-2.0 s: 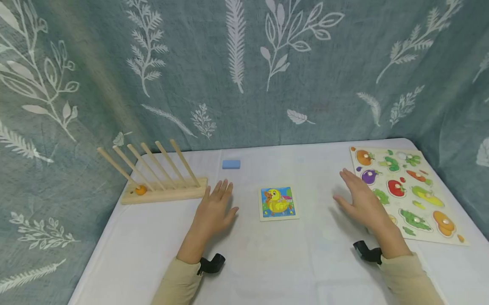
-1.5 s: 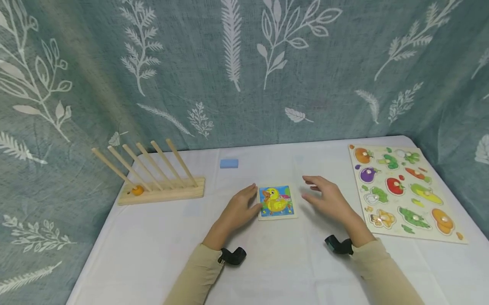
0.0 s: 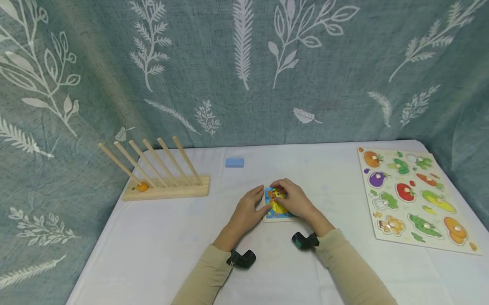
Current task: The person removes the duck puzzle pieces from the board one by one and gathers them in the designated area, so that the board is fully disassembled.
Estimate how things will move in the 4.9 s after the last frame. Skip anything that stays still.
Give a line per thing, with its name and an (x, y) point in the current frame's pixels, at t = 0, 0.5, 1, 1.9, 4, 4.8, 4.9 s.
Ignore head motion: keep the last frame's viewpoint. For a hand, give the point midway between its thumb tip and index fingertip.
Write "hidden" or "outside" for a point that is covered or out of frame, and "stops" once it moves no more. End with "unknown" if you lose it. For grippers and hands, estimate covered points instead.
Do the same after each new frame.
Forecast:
blue corner puzzle piece with orange duck beak: (270, 192) (272, 190) (293, 182) (306, 176) stops
right hand: (261, 191) (263, 187) (284, 178) (298, 173) (265, 194) (268, 190) (268, 190)

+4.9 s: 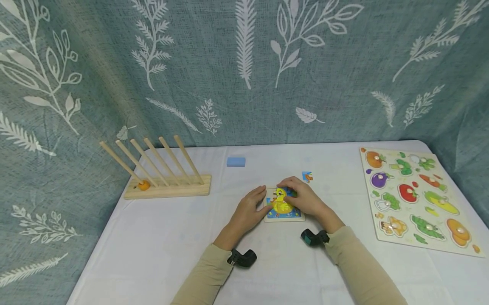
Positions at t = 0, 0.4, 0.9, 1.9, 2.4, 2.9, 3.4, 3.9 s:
puzzle piece with yellow duck head: (280, 192) (281, 192) (280, 193) (280, 193) (280, 192) (281, 193) (294, 182) (322, 174)
right hand: (269, 190) (270, 189) (270, 189) (269, 189) (270, 188) (270, 190) (283, 180) (310, 172)

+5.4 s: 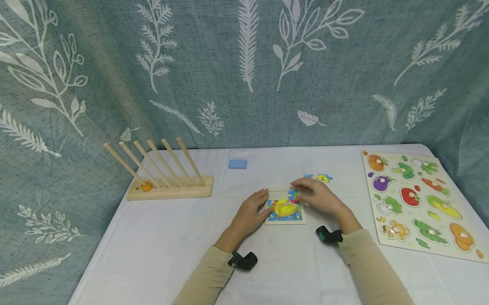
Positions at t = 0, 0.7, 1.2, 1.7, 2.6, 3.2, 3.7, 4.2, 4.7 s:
blue corner puzzle piece with green leaf: (293, 194) (293, 196) (292, 195) (292, 194) (319, 179) (342, 177) stops
right hand: (282, 189) (277, 198) (278, 196) (279, 192) (306, 176) (329, 173) (326, 175) (318, 174) (280, 189)

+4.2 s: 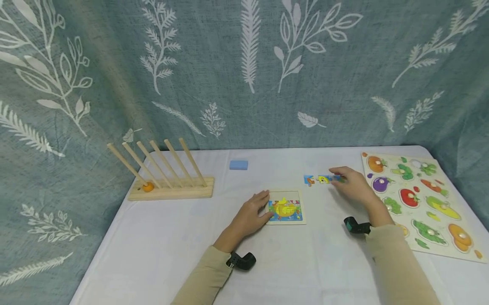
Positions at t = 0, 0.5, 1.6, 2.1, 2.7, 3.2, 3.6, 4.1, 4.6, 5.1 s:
blue and yellow duck chest puzzle piece: (274, 205) (274, 205) (275, 206) (275, 205) (276, 205) (283, 197) (305, 187) (313, 190) stops
right hand: (318, 175) (281, 190) (261, 205) (262, 203) (263, 202) (270, 194) (293, 185) (300, 187) (301, 188) (292, 189)

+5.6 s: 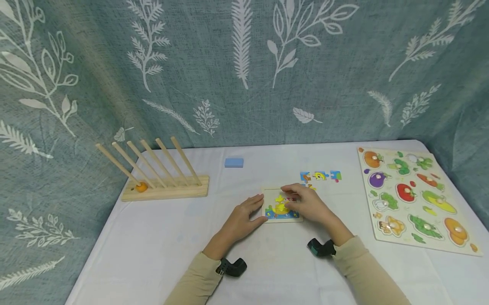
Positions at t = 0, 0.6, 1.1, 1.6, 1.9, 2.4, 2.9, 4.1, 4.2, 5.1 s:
yellow duck body puzzle piece: (280, 202) (281, 203) (281, 202) (280, 202) (280, 202) (280, 201) (310, 188) (323, 190) stops
right hand: (271, 195) (268, 200) (269, 199) (269, 198) (269, 197) (270, 195) (299, 184) (312, 184) (310, 183) (279, 197)

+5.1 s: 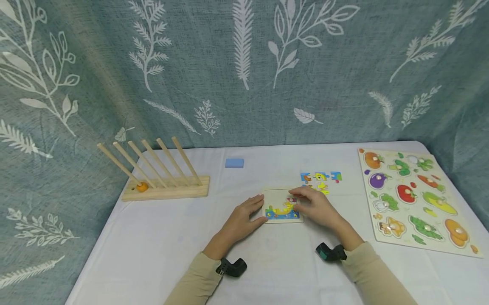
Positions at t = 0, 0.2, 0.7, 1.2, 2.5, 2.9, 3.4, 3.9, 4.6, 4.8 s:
puzzle piece with duck tail and pink flower: (292, 202) (292, 202) (292, 202) (292, 203) (301, 196) (328, 188) (338, 190) stops
right hand: (280, 198) (278, 200) (277, 203) (279, 200) (291, 192) (317, 185) (326, 188) (312, 187) (266, 205) (262, 207)

